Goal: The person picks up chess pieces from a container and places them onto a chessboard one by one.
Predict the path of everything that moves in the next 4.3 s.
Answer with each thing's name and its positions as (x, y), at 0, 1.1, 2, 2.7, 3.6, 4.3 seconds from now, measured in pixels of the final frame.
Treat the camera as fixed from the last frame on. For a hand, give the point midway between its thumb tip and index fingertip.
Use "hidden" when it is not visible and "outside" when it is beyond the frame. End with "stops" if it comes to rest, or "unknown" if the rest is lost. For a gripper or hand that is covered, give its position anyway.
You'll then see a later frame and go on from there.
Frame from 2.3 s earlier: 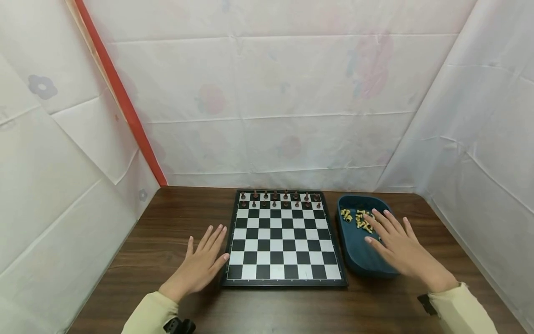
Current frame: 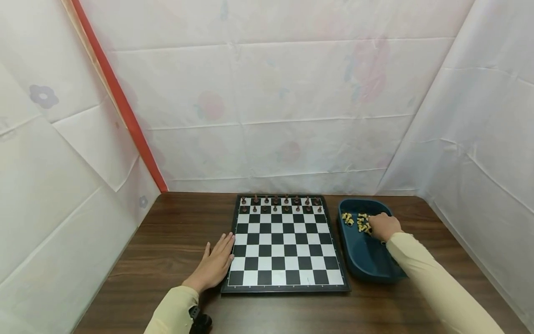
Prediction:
cream chess bishop: hidden hidden (366, 225) (360, 231) (348, 238) (323, 256)

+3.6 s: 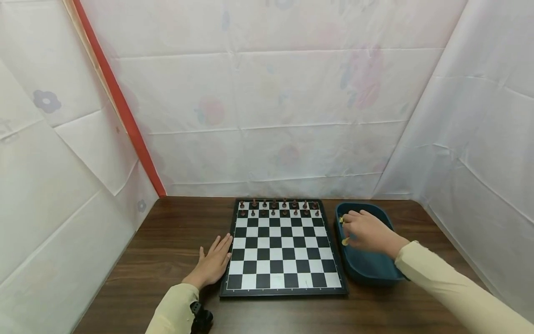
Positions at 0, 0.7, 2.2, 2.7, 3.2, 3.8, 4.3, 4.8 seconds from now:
cream chess bishop: (345, 241) (321, 259) (307, 277) stops
right hand: (342, 243) (317, 260) (300, 279) (305, 272) (328, 245) (351, 224) stops

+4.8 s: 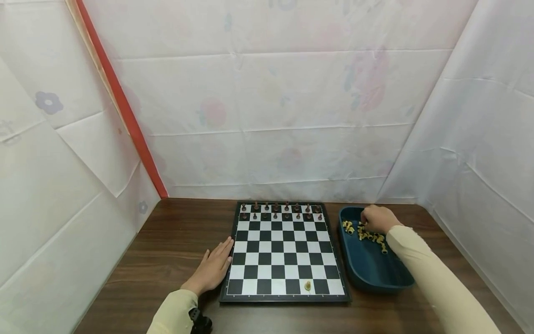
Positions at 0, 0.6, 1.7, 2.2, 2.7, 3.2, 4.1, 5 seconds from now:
cream chess pawn: hidden hidden (359, 230) (355, 232) (345, 243) (334, 258) (330, 271) (331, 271)
right hand: (358, 228) (356, 229) (355, 229) (351, 233) (339, 246) (326, 259) (324, 272) (336, 256)

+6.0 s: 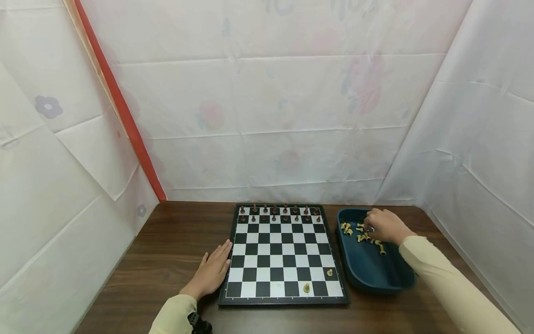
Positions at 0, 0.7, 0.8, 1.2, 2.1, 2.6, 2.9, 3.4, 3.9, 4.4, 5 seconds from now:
cream chess pawn: hidden hidden hidden hidden hidden (368, 229) (363, 230) (347, 239) (330, 253) (321, 266) (316, 272)
right hand: (361, 233) (365, 231) (365, 231) (366, 230) (367, 229) (364, 230) (359, 232) (344, 240) (326, 253) (315, 267) (309, 274)

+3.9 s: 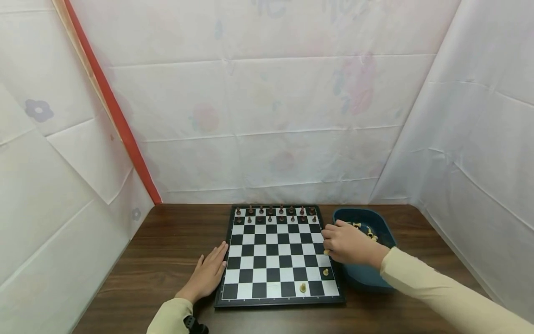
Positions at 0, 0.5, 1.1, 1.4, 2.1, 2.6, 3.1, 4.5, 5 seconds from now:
cream chess pawn: (326, 252) (317, 266) (312, 272) stops
right hand: (321, 253) (311, 267) (305, 274) (305, 274) (319, 256) (339, 237) (352, 231) (346, 239) (345, 237)

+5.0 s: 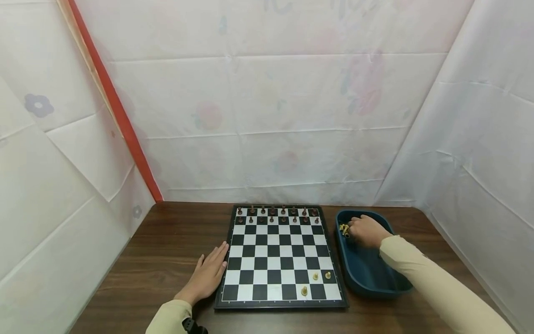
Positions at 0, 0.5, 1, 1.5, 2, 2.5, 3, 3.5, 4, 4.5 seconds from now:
cream chess pawn: (353, 237) (352, 239) (349, 240) (331, 251) (312, 263) (305, 272) (302, 276) stops
right hand: (348, 239) (347, 240) (345, 240) (327, 249) (305, 262) (297, 270) (293, 274) (296, 272) (309, 258) (333, 240)

